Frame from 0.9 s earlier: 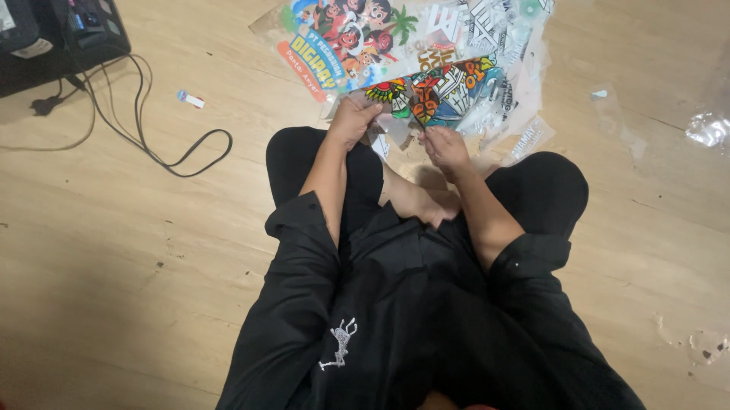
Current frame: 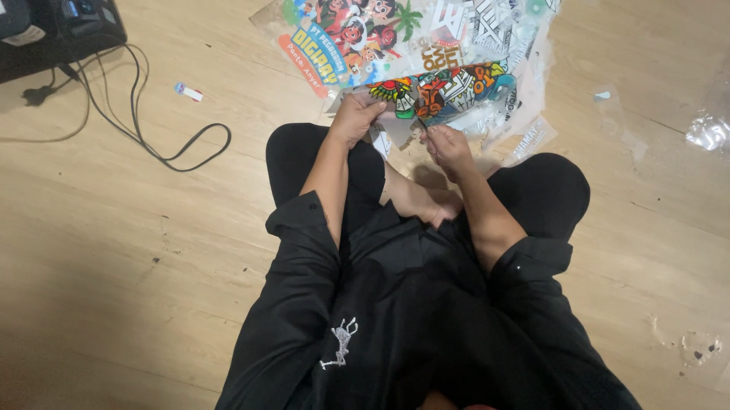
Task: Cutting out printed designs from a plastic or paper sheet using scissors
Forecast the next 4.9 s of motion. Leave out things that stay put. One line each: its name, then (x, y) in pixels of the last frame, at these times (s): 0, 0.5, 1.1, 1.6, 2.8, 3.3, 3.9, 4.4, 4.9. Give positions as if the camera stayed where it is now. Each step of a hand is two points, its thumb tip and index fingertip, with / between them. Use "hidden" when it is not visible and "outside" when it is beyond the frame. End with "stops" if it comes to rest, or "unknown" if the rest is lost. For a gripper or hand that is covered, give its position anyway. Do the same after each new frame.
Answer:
colorful cartoon-printed plastic sheet: (431, 95) (431, 108) (413, 125) (410, 133) stops
left hand: (384, 108)/(387, 99) (395, 119)/(384, 80) (391, 118)/(399, 104) (393, 128)/(404, 118) (394, 130)/(406, 118) (396, 130)/(406, 119) (392, 127)/(402, 114) stops
right hand: (433, 126)/(429, 148) (429, 127)/(424, 143) (424, 137)/(423, 146) (426, 143)/(428, 147) (425, 142)/(424, 153) (426, 144)/(426, 154) (424, 153)/(427, 157) (427, 158)/(425, 153) (425, 139)/(431, 156)

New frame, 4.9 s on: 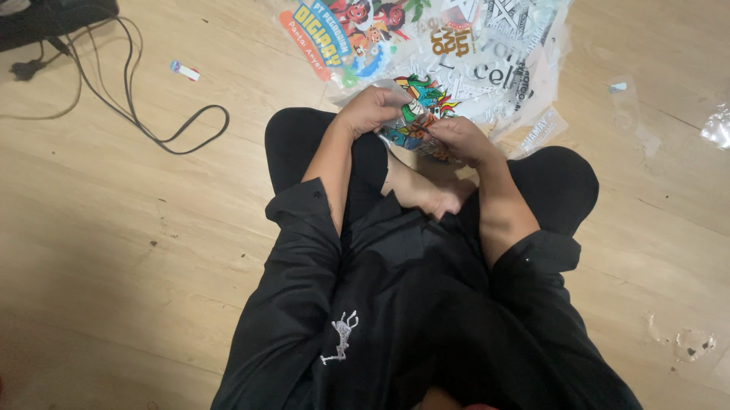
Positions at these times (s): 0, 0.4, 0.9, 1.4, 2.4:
colorful cartoon-printed plastic sheet: (419, 120) (417, 120) (418, 120) (418, 122) (433, 107)
left hand: (398, 113)/(409, 103) (400, 116)/(411, 107) (399, 118)/(410, 110) (399, 120)/(410, 110) (401, 104)/(408, 85)
right hand: (432, 129)/(438, 147) (429, 135)/(431, 144) (429, 135)/(430, 143) (426, 134)/(428, 143) (431, 112)/(428, 132)

